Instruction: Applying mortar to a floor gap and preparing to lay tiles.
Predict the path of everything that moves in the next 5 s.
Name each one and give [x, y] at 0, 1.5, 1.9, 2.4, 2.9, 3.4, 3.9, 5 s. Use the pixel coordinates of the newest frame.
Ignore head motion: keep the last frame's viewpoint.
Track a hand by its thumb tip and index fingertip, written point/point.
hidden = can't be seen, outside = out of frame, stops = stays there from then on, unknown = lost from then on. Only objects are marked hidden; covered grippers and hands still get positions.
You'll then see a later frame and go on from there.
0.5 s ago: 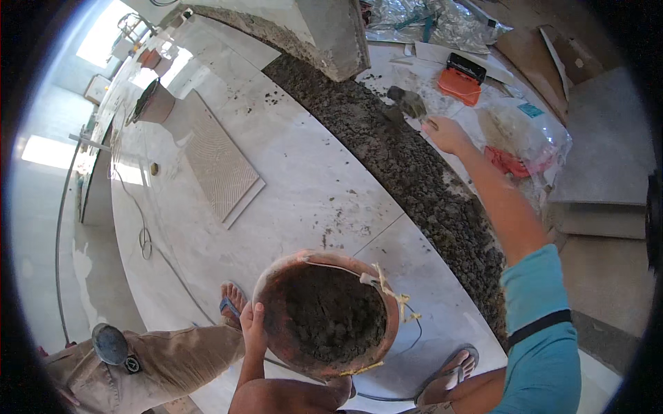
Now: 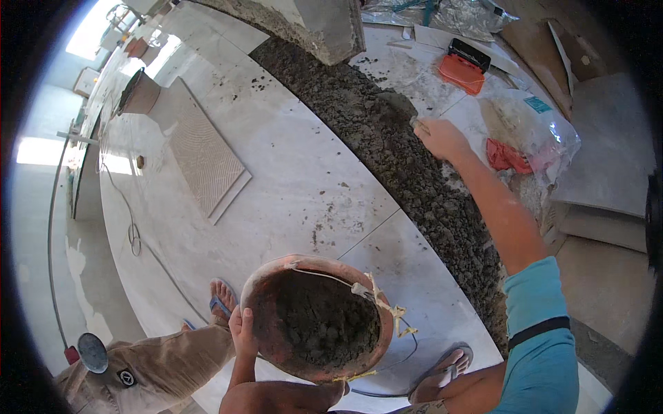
orange mortar bucket: [317, 318] [317, 316] [315, 320] [311, 317] [313, 312] [347, 303] [351, 316] [324, 298]
mortar trowel: [403, 109] [407, 92] [395, 100] [402, 112] [444, 159] [393, 287] [392, 323] [377, 280]
left hand: [247, 309]/[255, 303] [246, 309]/[255, 302] [244, 311]/[253, 302] [243, 311]/[252, 302] [245, 305]/[254, 297] [268, 280]/[278, 268] [298, 277]/[305, 273] [250, 287]/[261, 279]
right hand: [417, 130]/[423, 126] [418, 114]/[426, 118] [406, 126]/[412, 129] [413, 137]/[419, 141] [453, 183]/[455, 179] [438, 318]/[426, 293] [420, 347]/[417, 329] [445, 283]/[423, 276]

